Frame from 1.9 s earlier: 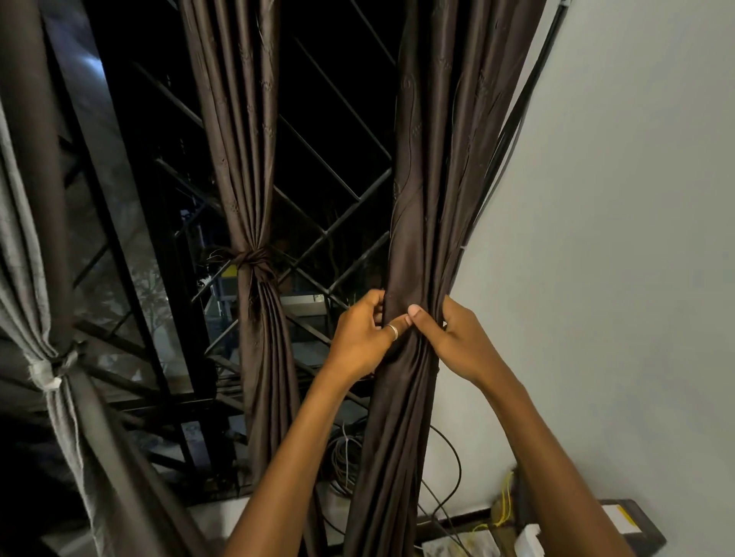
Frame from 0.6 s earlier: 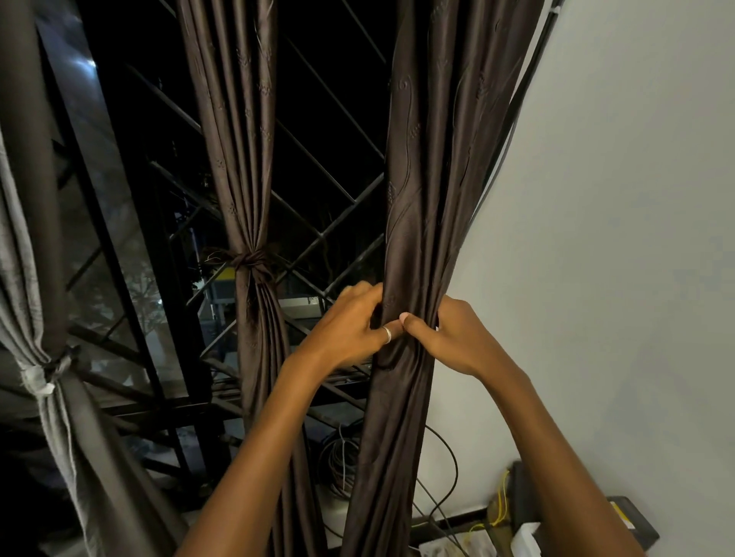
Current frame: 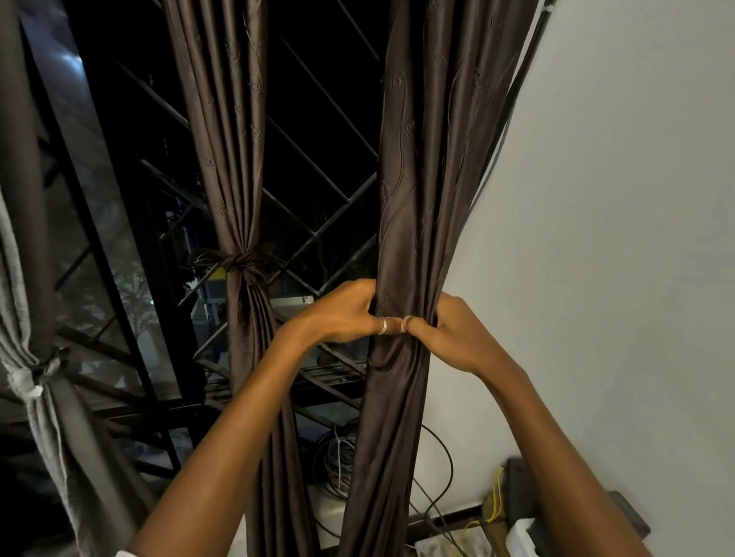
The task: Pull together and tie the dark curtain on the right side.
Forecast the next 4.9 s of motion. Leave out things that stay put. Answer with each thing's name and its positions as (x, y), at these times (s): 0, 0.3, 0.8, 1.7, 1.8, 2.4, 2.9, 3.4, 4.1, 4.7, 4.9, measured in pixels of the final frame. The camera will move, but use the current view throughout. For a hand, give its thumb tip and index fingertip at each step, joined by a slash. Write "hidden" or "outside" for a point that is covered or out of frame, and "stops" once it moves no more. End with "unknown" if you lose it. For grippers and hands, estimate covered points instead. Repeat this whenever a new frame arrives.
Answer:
dark brown curtain: (410, 270) (414, 272) (424, 274) (420, 271) (418, 271) (410, 257) (394, 242) (400, 271) (393, 265) (402, 262) (404, 259)
brown fabric curtain tie: hidden hidden hidden (415, 328) (414, 330) (400, 335) (389, 340) (402, 326) (392, 307) (394, 299) (396, 296)
left hand: (408, 326)/(407, 303) (398, 314)/(389, 282) (407, 323)/(413, 314) (414, 294)/(418, 326) (414, 294)/(415, 327) (428, 294)/(416, 303) (396, 303)/(380, 299) (399, 307)/(396, 321) (381, 308)/(392, 318) (392, 324)/(384, 325) (381, 317)/(385, 326)
right hand: (409, 316)/(409, 311) (413, 309)/(427, 302) (439, 313)/(447, 312) (395, 347)/(404, 305) (400, 340)/(404, 305) (408, 349)/(397, 359) (390, 343)/(374, 340) (413, 333)/(411, 337) (405, 305)/(394, 300) (392, 296)/(403, 297) (392, 293)/(405, 296)

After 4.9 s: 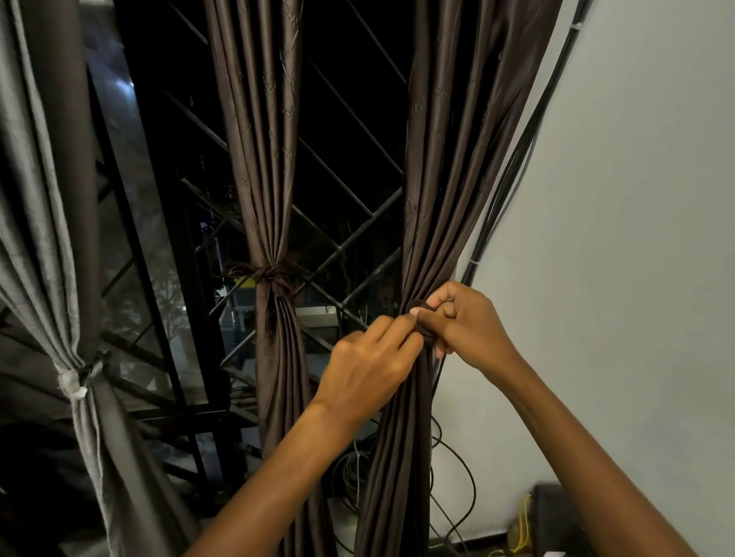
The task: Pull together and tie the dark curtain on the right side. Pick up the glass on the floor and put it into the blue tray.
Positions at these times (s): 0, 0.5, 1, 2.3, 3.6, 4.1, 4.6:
dark brown curtain: (426, 276) (427, 279) (440, 283) (431, 288) (413, 336) stops
brown fabric curtain tie: (418, 312) (426, 332) (429, 330) (424, 327) (414, 310) stops
left hand: (403, 333)/(407, 342) (406, 340)/(406, 347) (424, 325)/(412, 323) (397, 327)/(379, 335) (398, 346)/(394, 343) (352, 430)/(356, 434) (245, 521)/(256, 509)
right hand: (414, 309)/(427, 312) (431, 297)/(432, 306) (431, 336)/(439, 325) (470, 330)/(460, 326) (467, 333)/(459, 320) (413, 414)/(406, 414) (290, 482)/(288, 515)

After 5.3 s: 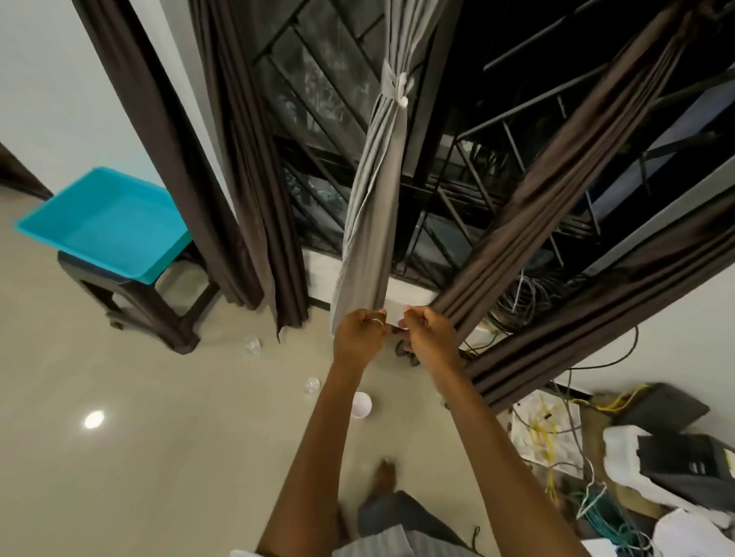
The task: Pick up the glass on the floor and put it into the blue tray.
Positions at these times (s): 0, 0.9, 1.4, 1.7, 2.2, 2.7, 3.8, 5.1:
clear drinking glass: (254, 345) (254, 345) (254, 345) (254, 345) (254, 345) (254, 345) (254, 345) (237, 345)
left hand: (379, 326)/(389, 324) (294, 329)/(303, 327) (185, 317)/(191, 316) (153, 317)/(166, 317) (163, 284)/(173, 285) (167, 284)/(175, 290) (232, 335)/(233, 340) (228, 342)/(237, 337)
right hand: (406, 308)/(401, 315) (325, 321)/(323, 330) (218, 319)/(213, 327) (185, 314)/(185, 320) (192, 285)/(195, 291) (189, 285)/(188, 289) (245, 341)/(249, 344) (241, 345)/(245, 343)

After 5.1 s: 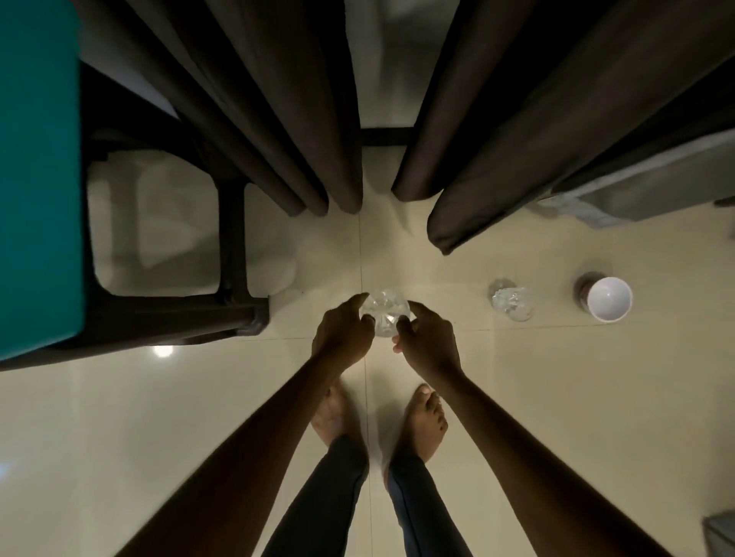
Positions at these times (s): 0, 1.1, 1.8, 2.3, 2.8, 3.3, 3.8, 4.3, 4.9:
clear drinking glass: (385, 312) hidden hidden hidden hidden hidden outside outside outside

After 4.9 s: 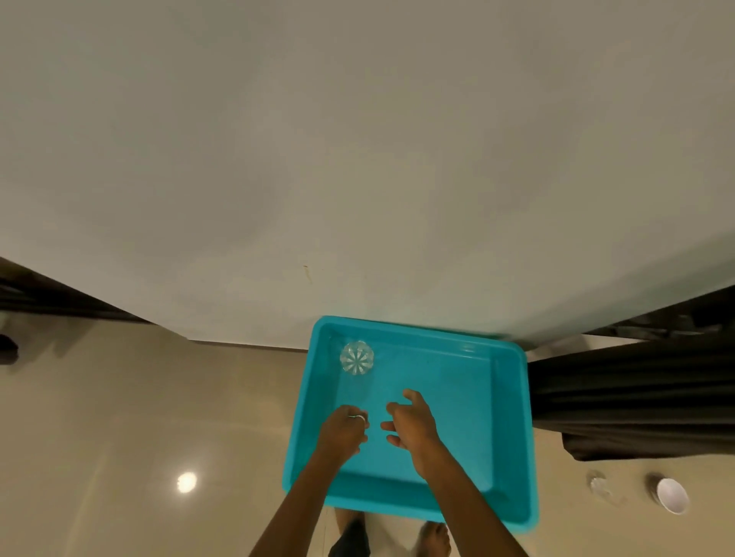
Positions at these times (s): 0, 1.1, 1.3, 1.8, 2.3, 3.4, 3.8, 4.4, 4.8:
left hand: (358, 423)/(366, 418) outside outside outside outside outside outside outside/(712, 528) (658, 521)/(643, 506)
right hand: (392, 407)/(401, 391) outside outside outside outside outside outside outside (669, 529)/(655, 511)

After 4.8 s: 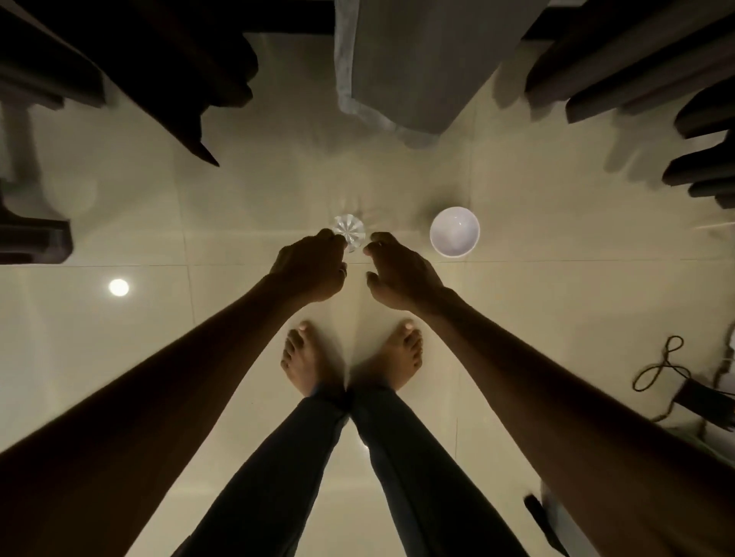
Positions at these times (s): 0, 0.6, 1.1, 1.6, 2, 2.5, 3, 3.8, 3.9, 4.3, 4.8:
clear drinking glass: (349, 231) (347, 233) (353, 244) (353, 272) hidden hidden hidden hidden hidden hidden hidden
left hand: (343, 263)/(340, 243) (341, 263)/(339, 211) (347, 269)/(344, 221) (348, 315)/(344, 208) unknown
right hand: (370, 275)/(370, 250) (349, 257)/(349, 218) (354, 268)/(355, 221) (339, 308)/(359, 218) unknown

